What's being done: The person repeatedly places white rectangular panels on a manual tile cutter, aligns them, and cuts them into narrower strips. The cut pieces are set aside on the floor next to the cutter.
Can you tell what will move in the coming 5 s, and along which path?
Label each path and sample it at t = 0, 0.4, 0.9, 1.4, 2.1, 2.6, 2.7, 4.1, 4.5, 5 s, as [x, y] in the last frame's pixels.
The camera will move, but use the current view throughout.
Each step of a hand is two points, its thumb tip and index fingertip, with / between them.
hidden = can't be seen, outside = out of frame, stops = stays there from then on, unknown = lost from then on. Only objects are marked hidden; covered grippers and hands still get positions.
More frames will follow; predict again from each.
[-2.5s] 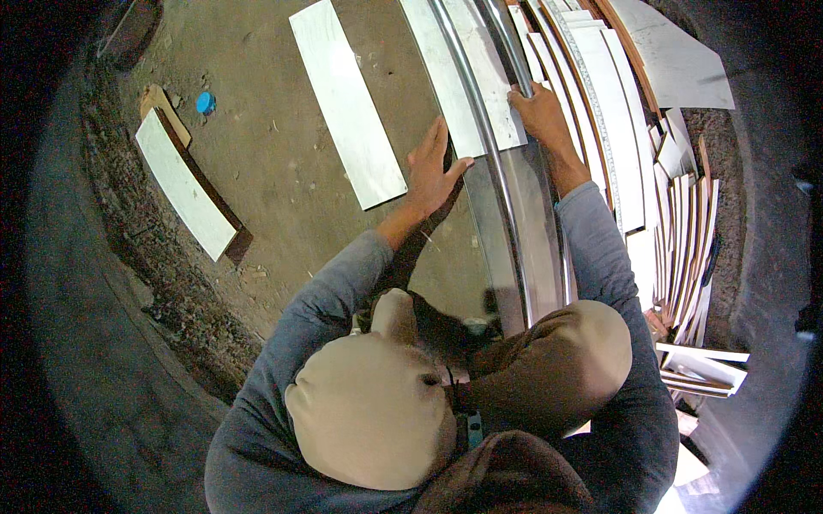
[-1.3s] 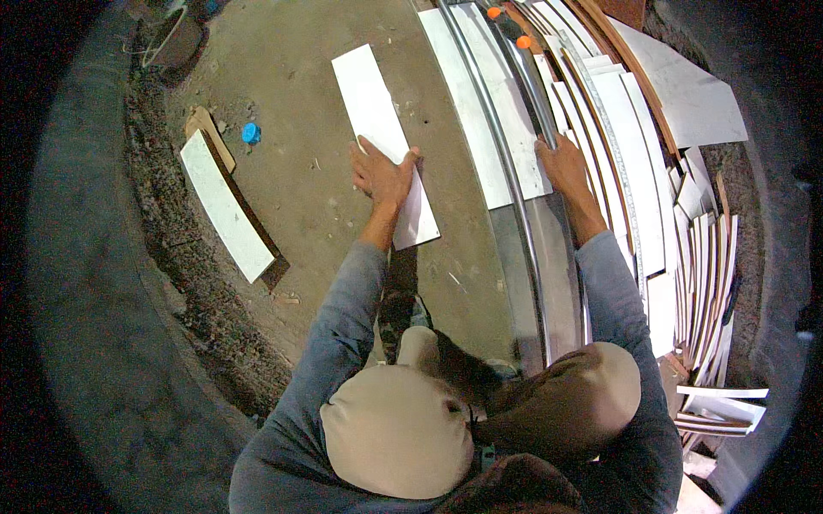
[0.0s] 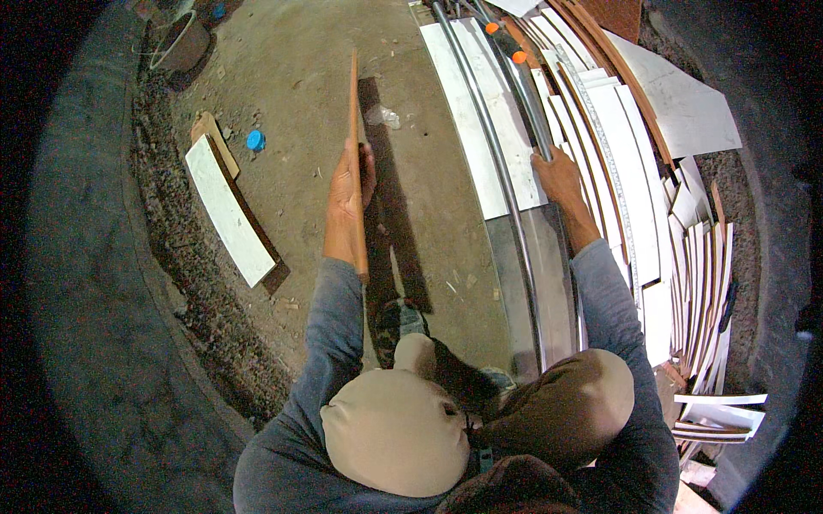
white tile strip: [356, 164] [399, 139] [431, 120] [450, 112] [455, 125] [459, 118] stops
left hand: [342, 142]/[363, 139] [375, 126]/[365, 114] [417, 110]/[413, 95] [446, 105]/[442, 86] [454, 119]/[452, 108] [462, 116]/[449, 95] [460, 119]/[446, 101] [462, 120]/[449, 100] [453, 124]/[441, 103] [461, 122]/[448, 106]
right hand: [533, 157]/[546, 149] [533, 156]/[542, 151] [531, 157]/[539, 152] [530, 154]/[541, 153] [526, 154]/[535, 153] [525, 155]/[533, 151] [526, 153]/[537, 147] [511, 115]/[515, 105] [518, 115]/[524, 103] [515, 114]/[522, 105]

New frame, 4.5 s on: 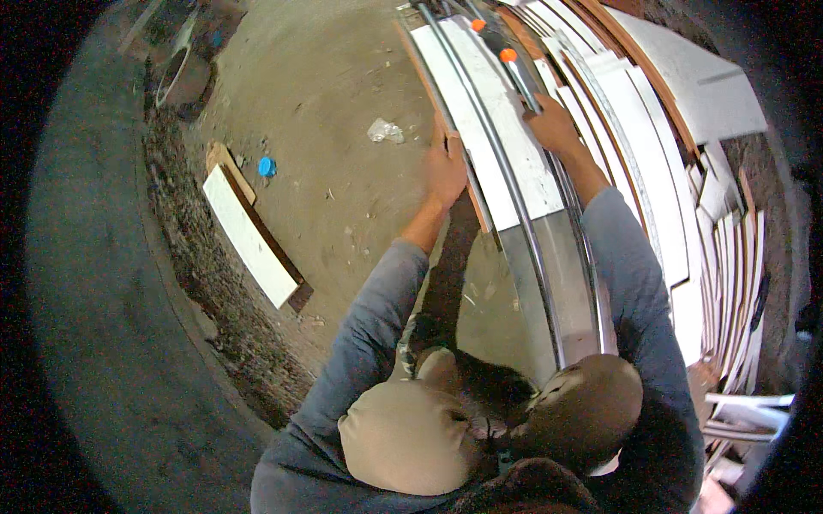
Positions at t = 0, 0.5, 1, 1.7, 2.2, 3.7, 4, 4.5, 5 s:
left hand: [455, 133]/[441, 111] [464, 130]/[450, 113] [438, 99]/[444, 97] [426, 77]/[438, 84] [426, 77]/[441, 81] [436, 78]/[442, 80] [433, 77]/[440, 77] [438, 77]/[444, 79] [434, 80]/[443, 83]
right hand: [525, 113]/[531, 98] [522, 113]/[530, 101] [521, 114]/[525, 103] [508, 107]/[516, 79] [506, 99]/[513, 71] [512, 103]/[518, 82] [509, 103]/[515, 79] [499, 40]/[495, 47] [491, 46]/[497, 46]

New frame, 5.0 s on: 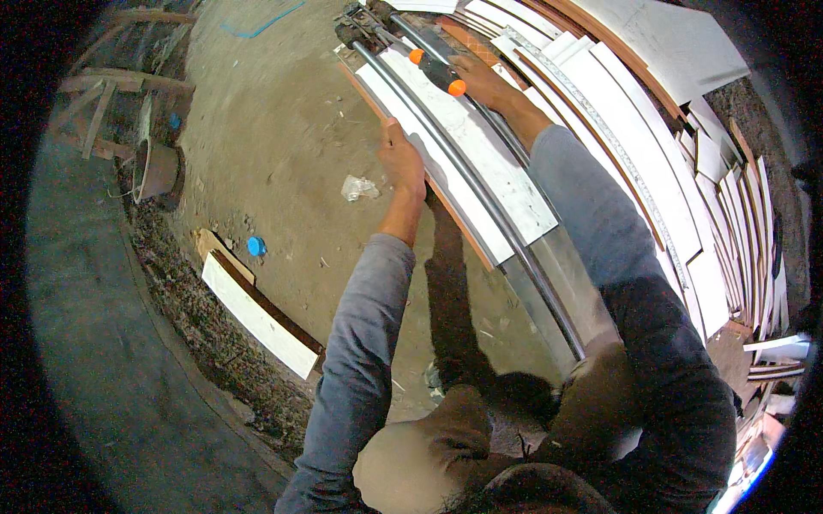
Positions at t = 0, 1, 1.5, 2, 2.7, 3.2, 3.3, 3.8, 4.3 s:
white tile strip: [423, 161] [417, 163] [418, 164] [420, 163] [422, 160] [423, 152] [422, 153] [397, 190] [390, 201]
white rectangular tile panel: [462, 152] [463, 163] [467, 170] [464, 149] stops
tile cutter carriage with orange and black handle: [437, 72] [437, 72] [437, 72] [437, 72] [437, 72] [426, 64] [424, 60] [424, 60] [460, 83]
left hand: [390, 122]/[402, 119] [390, 114]/[391, 116] [390, 111]/[387, 112] [390, 114]/[397, 114] [393, 117]/[397, 117] [394, 116]/[399, 120] [394, 113]/[398, 118] [352, 177]/[359, 177] [360, 201]/[345, 193]
right hand: [439, 65]/[447, 61] [451, 58]/[456, 32] [470, 51]/[463, 33] [468, 54]/[478, 53] [465, 31]/[451, 49] [412, 49]/[412, 63] [409, 45]/[412, 59] [407, 45]/[416, 56] [450, 63]/[454, 77]

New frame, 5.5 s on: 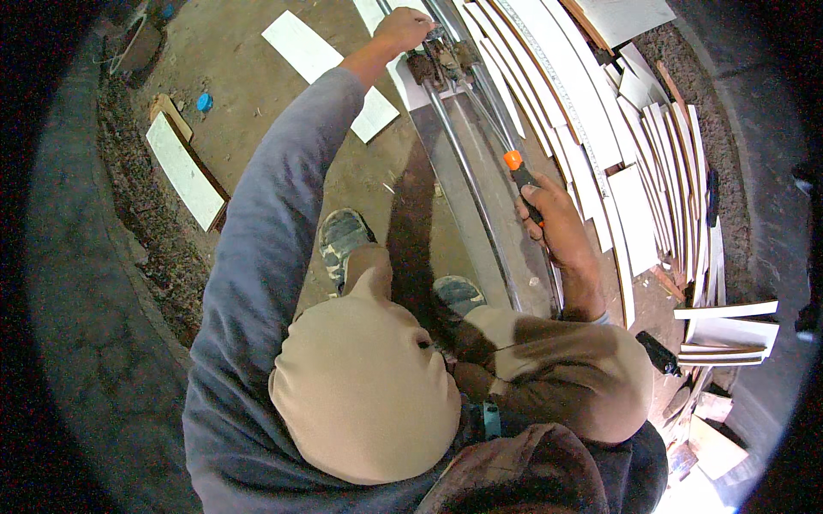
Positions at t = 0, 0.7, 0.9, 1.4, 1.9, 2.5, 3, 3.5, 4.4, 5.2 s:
white rectangular tile panel: [409, 39] [409, 39] [409, 39] [397, 32] [401, 37] [409, 31] [411, 34] [409, 35] [407, 36] [388, 33]
tile cutter carriage with orange and black handle: [526, 186] [523, 195] [522, 199] [520, 212] [432, 18] outside outside outside outside outside
left hand: [431, 24]/[427, 24] [453, 21]/[451, 33] [452, 23]/[452, 33] [399, 72]/[376, 61] [406, 89]/[382, 70] [409, 88]/[386, 69] [411, 90]/[387, 71] [411, 87]/[386, 69] [409, 89]/[387, 70] [424, 122]/[391, 79]
right hand: [526, 187]/[517, 188] [515, 195]/[519, 189] [513, 199]/[519, 195] [510, 211]/[518, 202] [424, 19]/[435, 29] outside outside outside outside [444, 65]/[458, 44]

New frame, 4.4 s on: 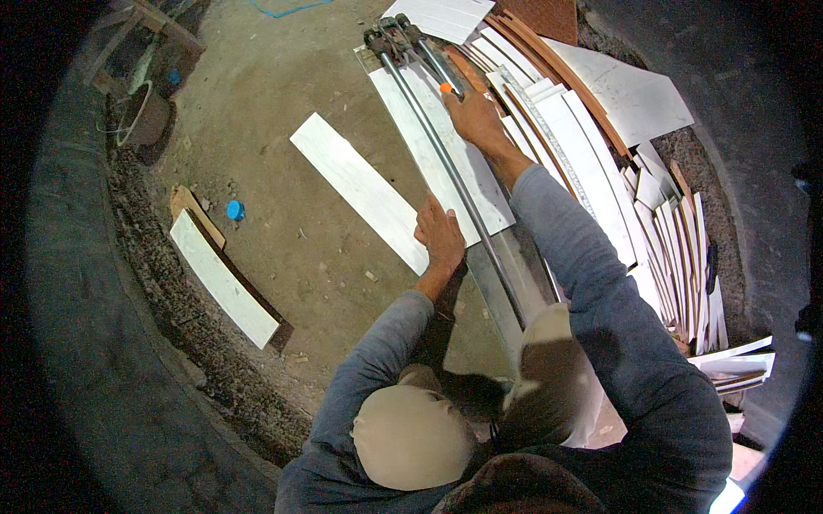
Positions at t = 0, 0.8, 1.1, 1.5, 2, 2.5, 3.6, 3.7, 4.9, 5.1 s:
white rectangular tile panel: [444, 150] [427, 152] [424, 158] [416, 160] [390, 179] [240, 280] [219, 280] stops
tile cutter carriage with orange and black handle: [457, 103] [451, 86] stops
left hand: [452, 214]/[429, 193] [469, 249]/[437, 210] [450, 218]/[401, 194] [458, 204]/[405, 178] [428, 219]/[390, 193] [281, 298]/[244, 297] [251, 286]/[224, 286] [251, 287]/[224, 286] [343, 228]/[305, 214] [410, 200]/[366, 181]
right hand: [446, 92]/[463, 107] [494, 208]/[505, 182] [513, 243]/[528, 214] [514, 247]/[522, 221] [520, 246]/[523, 223] [527, 241]/[525, 225] [528, 245]/[528, 232] [529, 246]/[529, 233] [522, 250]/[522, 236] [518, 250]/[521, 238]

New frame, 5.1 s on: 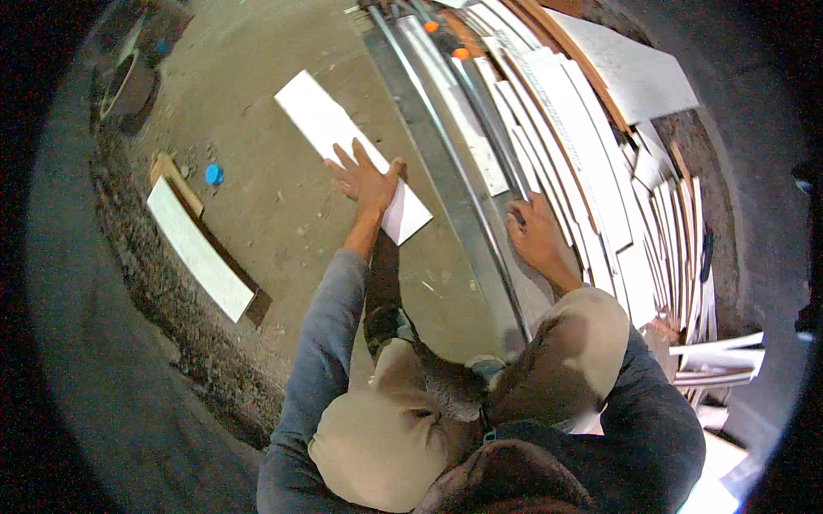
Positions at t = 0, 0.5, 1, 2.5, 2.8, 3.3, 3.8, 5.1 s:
narrow white tile offcut: [460, 103] [460, 103] [463, 115] [612, 150] stops
left hand: [396, 163]/[351, 143] [386, 162]/[358, 139] [390, 162]/[372, 142] [389, 163]/[370, 144] [391, 163]/[372, 144] [388, 164]/[364, 140] [391, 167]/[365, 143] [340, 102]/[310, 88]
right hand: [510, 219]/[513, 206] [523, 201]/[524, 188] [485, 196]/[507, 143] [604, 257]/[618, 241] [594, 257]/[605, 243] [533, 274]/[546, 250] [534, 275]/[547, 256] outside

